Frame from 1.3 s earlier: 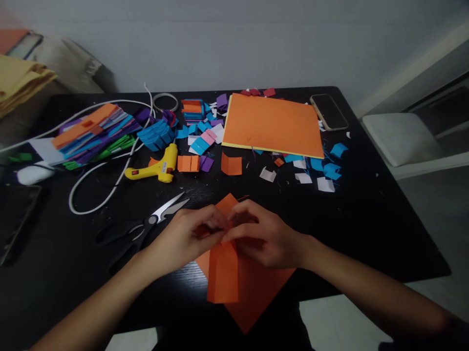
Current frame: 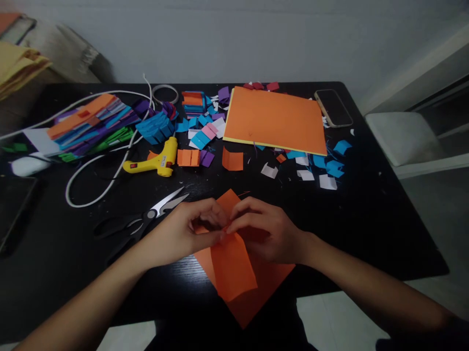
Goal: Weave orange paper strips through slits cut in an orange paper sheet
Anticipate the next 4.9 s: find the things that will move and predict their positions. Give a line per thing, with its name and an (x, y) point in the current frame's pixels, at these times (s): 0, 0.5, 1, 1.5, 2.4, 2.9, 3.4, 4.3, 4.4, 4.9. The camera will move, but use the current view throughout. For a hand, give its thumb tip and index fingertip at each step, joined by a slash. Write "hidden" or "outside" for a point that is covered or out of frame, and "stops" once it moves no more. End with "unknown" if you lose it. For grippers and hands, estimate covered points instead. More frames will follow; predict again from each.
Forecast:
folded orange paper strip: (230, 256) (223, 256) (220, 258) (227, 257) (225, 259) (233, 260) (228, 266) (221, 262) (214, 262) (218, 260)
right hand: (237, 237)/(227, 236) (238, 231)/(226, 226) (233, 229)/(230, 225) (234, 231)/(231, 224) (237, 234)/(228, 234) (236, 237)/(227, 233) (235, 241)/(226, 239) (233, 235)/(228, 225) stops

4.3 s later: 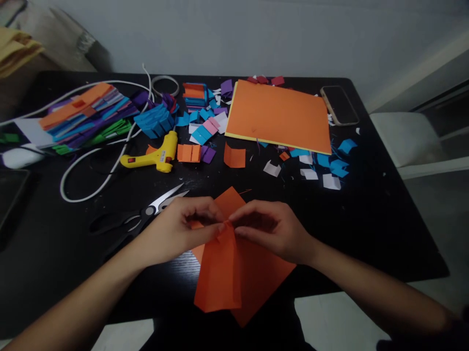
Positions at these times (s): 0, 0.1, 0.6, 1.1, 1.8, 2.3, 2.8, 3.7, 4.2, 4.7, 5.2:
folded orange paper strip: (221, 261) (215, 262) (218, 259) (236, 243) (238, 218) (241, 210) (243, 204) (238, 197) (243, 202) (244, 211) (246, 225)
left hand: (224, 226)/(224, 231) (226, 226)/(225, 231) (223, 229)/(226, 234) (224, 217)/(220, 225) (225, 209)/(219, 215) (225, 203)/(223, 197) (224, 212)/(224, 207) (216, 200)/(215, 186) (222, 208)/(217, 195) (224, 213)/(223, 202) (222, 210)/(223, 202)
right hand: (234, 234)/(229, 224) (233, 234)/(229, 224) (232, 233)/(227, 225) (241, 221)/(229, 204) (243, 234)/(239, 232) (248, 223)/(245, 221) (250, 217)/(248, 216) (252, 209)/(253, 211) (243, 210)/(259, 175) (242, 215)/(243, 205) (249, 207)/(235, 201)

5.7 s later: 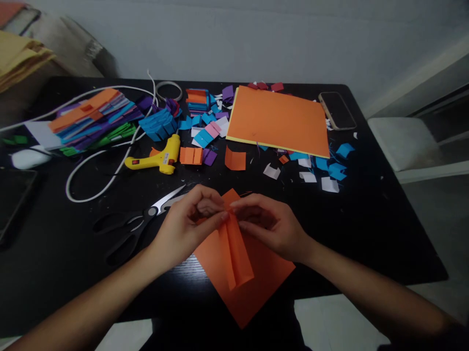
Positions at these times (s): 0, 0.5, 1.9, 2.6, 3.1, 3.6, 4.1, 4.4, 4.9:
folded orange paper strip: (234, 244) (240, 241) (228, 247) (227, 244) (231, 241) (234, 238) (231, 235) (237, 231) (235, 225)
left hand: (229, 213)/(222, 205) (227, 218)/(227, 209) (226, 214)/(226, 212) (224, 215)/(222, 221) (226, 217)/(223, 226) (233, 221)/(229, 221) (228, 216)/(229, 220) (238, 227)/(228, 216) (234, 221)/(229, 232)
right hand: (238, 225)/(231, 209) (240, 225)/(229, 218) (235, 224)/(232, 214) (235, 222)/(235, 219) (233, 230)/(235, 216) (234, 222)/(234, 214) (237, 215)/(233, 214) (239, 208)/(238, 208) (241, 207)/(235, 203)

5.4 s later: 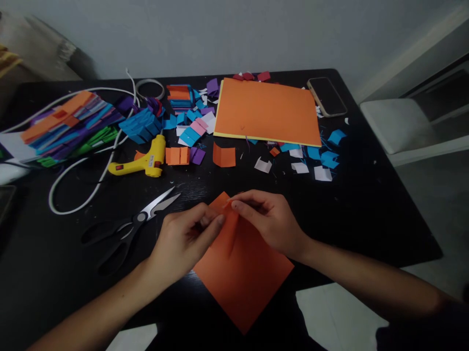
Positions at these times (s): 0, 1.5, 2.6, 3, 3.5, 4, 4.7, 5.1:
folded orange paper strip: (228, 224) (226, 237) (227, 220) (225, 225) (188, 176) (179, 186) (196, 171) (235, 173)
left hand: (221, 218)/(216, 232) (221, 215)/(222, 218) (216, 204)/(220, 211) (218, 206)/(216, 215) unknown
right hand: (230, 206)/(226, 203) (226, 217)/(225, 215) (226, 198)/(230, 201) (219, 200)/(222, 200) unknown

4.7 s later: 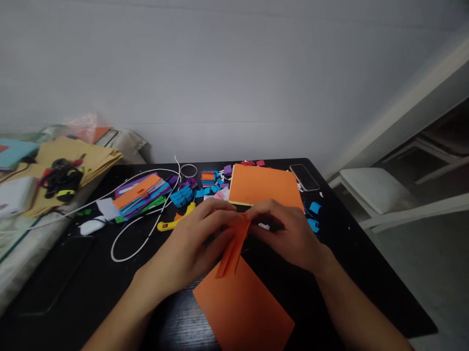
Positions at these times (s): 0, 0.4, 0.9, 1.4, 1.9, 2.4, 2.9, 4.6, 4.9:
folded orange paper strip: (234, 242) (250, 244) (244, 258) (246, 271) (225, 264) (228, 272) (251, 268) (247, 244) (241, 217)
left hand: (228, 229)/(245, 222) (222, 248)/(252, 264) (216, 266)/(233, 282) (225, 255)/(245, 245) (226, 259)/(236, 253) (219, 256)/(233, 253) (223, 253)/(228, 258) (226, 243)/(233, 239) unknown
right hand: (245, 227)/(246, 221) (246, 226)/(249, 218) (240, 239)/(240, 234) (237, 256)/(237, 243) (240, 272)/(241, 260) (240, 255)/(239, 258) (253, 247)/(244, 258) (247, 242)/(247, 242) (243, 230)/(242, 222)

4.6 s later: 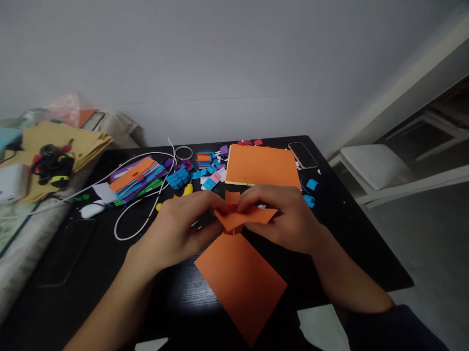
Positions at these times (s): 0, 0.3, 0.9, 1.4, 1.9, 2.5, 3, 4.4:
folded orange paper strip: (240, 217) (233, 192) stops
right hand: (240, 216)/(240, 215) (235, 204)/(235, 197) (233, 202)/(235, 192) (234, 201)/(237, 192) (233, 201)/(234, 190) (232, 203)/(235, 191) (232, 198)/(237, 192) (235, 202)/(235, 190)

